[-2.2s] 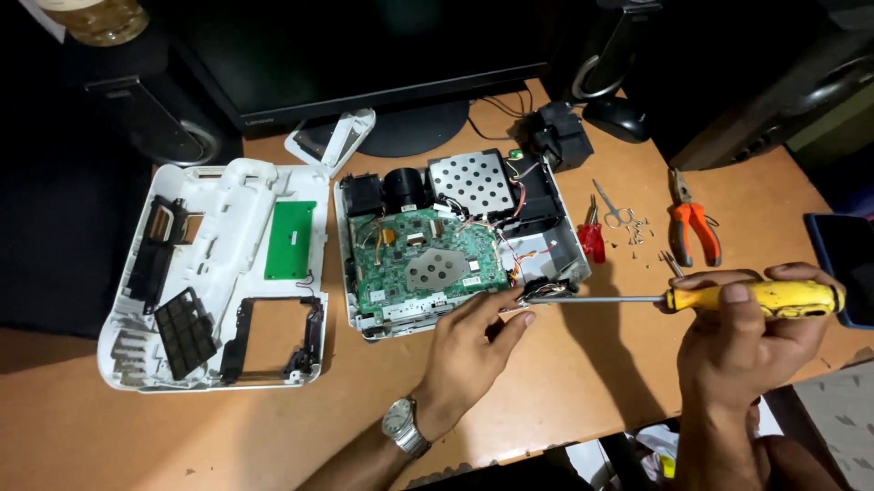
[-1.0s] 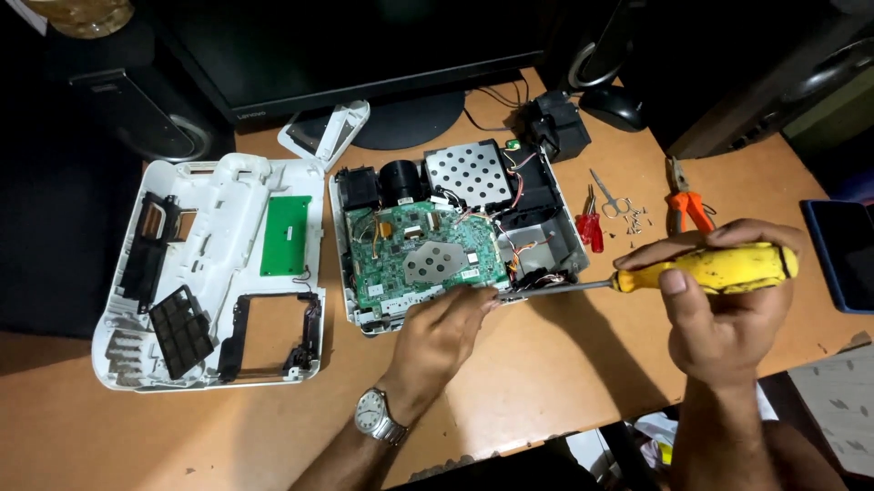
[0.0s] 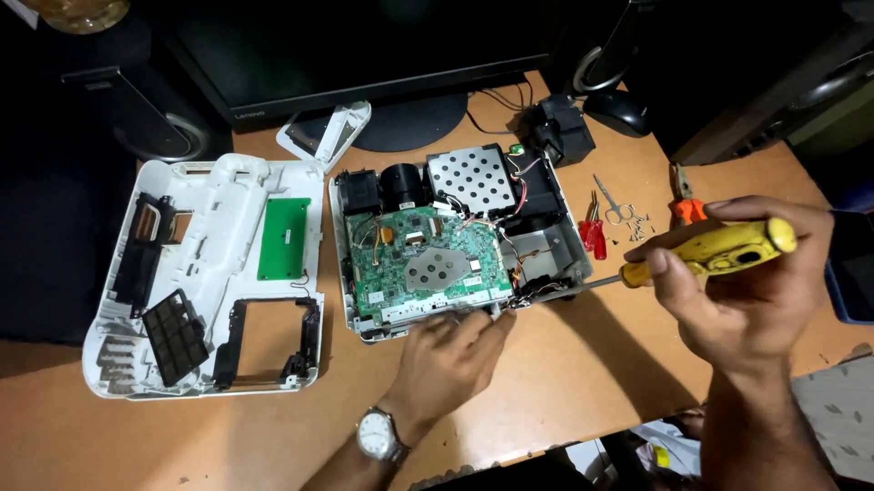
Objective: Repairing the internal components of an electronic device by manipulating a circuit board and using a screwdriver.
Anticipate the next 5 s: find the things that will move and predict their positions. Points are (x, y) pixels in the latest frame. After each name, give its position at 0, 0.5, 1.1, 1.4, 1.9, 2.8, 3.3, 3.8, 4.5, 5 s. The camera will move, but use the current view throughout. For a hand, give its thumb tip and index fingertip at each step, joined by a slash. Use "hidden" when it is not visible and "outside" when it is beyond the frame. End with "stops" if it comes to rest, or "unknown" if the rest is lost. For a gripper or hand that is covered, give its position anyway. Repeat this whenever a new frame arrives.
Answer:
yellow-handled screwdriver: (680, 259) (653, 267) (631, 280) (622, 295) (614, 296) (613, 301) (618, 300) (620, 300) (619, 307) (596, 276)
left hand: (500, 329)/(513, 314) (489, 323)/(507, 311) (489, 332)/(508, 313) (489, 331)/(506, 312) (489, 334)/(507, 313) (489, 335)/(506, 314) (490, 333)/(506, 312) (503, 327)/(509, 310) (512, 318)/(518, 305) (521, 317)/(519, 307)
right hand: (659, 252)/(735, 215) (626, 269)/(679, 229) (611, 286)/(652, 243) (598, 310)/(624, 270) (581, 317)/(613, 274) (580, 323)/(612, 290) (584, 315)/(617, 286) (590, 317)/(619, 282) (583, 319)/(624, 294) (554, 288)/(600, 247)

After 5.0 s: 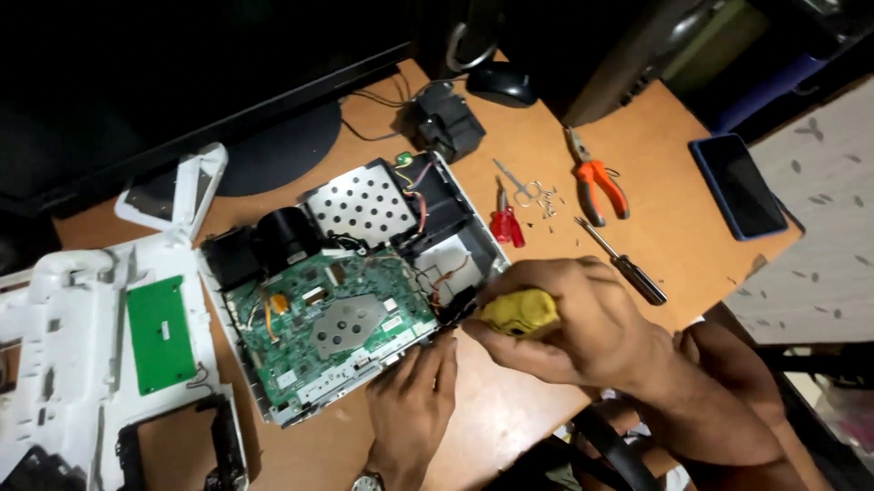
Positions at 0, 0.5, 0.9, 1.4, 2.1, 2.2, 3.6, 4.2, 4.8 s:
yellow-handled screwdriver: (508, 314) (501, 299) (498, 289) (493, 304) (474, 309) (473, 311) (468, 325) (480, 326) (504, 316)
left hand: (454, 345)/(450, 334) (456, 349)/(450, 333) (449, 350)/(446, 338) (443, 346)/(443, 335) (442, 348)/(439, 334) (441, 347)/(440, 334) (465, 375)/(469, 362) (463, 373)/(463, 357) (460, 369)/(457, 356)
right hand: (469, 335)/(503, 283) (501, 335)/(496, 271) (491, 328)/(475, 257) (500, 334)/(482, 273) (493, 338)/(456, 278) (494, 339)/(454, 286) (482, 347)/(444, 294) (483, 349)/(511, 292) (467, 342)/(536, 311)

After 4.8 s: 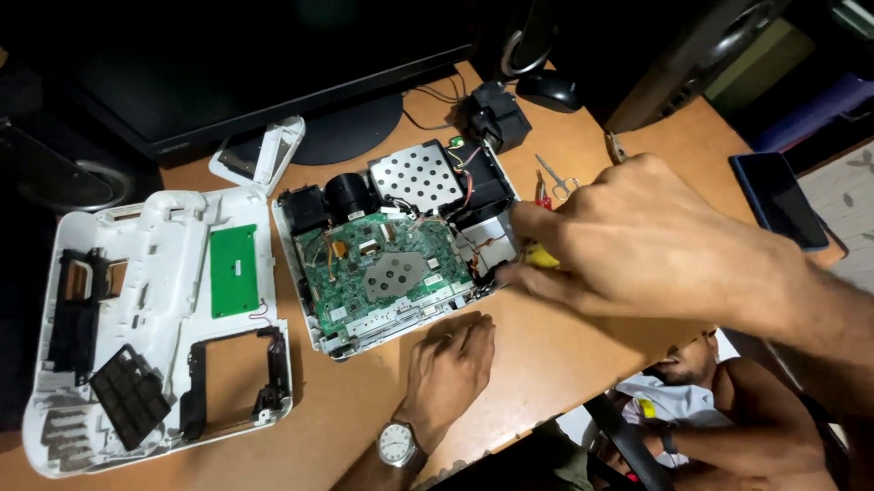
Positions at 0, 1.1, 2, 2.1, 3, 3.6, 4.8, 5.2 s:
yellow-handled screwdriver: (539, 255) hidden (758, 198) (777, 207) (756, 240) (618, 300) (568, 284) (542, 278)
left hand: (489, 332)/(488, 320) (496, 336)/(495, 321) (493, 331)/(490, 322) (499, 329)/(492, 330) (498, 333)/(496, 315) (482, 330)/(497, 316) (439, 372)/(453, 356) (455, 380)/(466, 374)
right hand: (505, 275)/(568, 254) (475, 282)/(523, 245) (708, 183)/(778, 156) (760, 182)/(804, 177) (733, 220)/(785, 215) (640, 274)/(684, 256) (551, 274)/(602, 245) (525, 270)/(562, 236)

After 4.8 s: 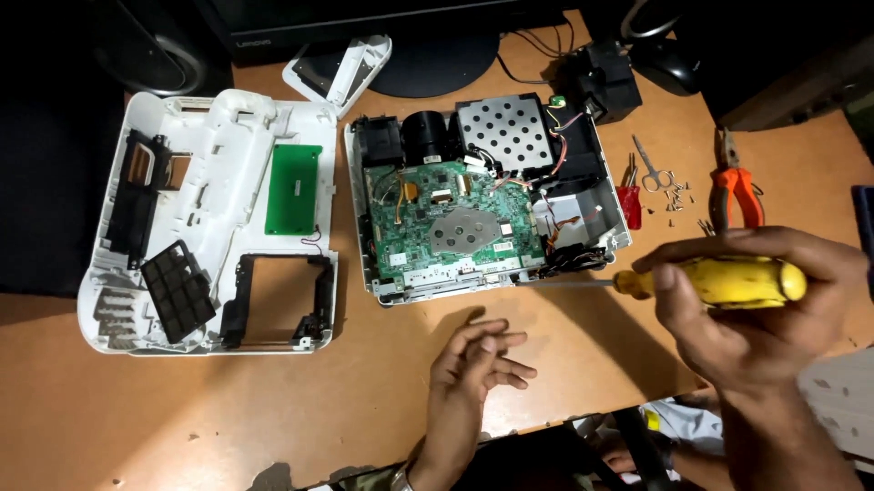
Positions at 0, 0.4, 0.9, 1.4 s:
yellow-handled screwdriver: (686, 281) (652, 267) (600, 248) (556, 228)
left hand: (491, 339)/(505, 325) (505, 351)/(516, 347) (506, 348)/(516, 342) (520, 266)/(528, 261)
right hand: (666, 266)/(746, 246) (631, 254)/(694, 226) (560, 263)/(606, 218) (552, 233)/(553, 183)

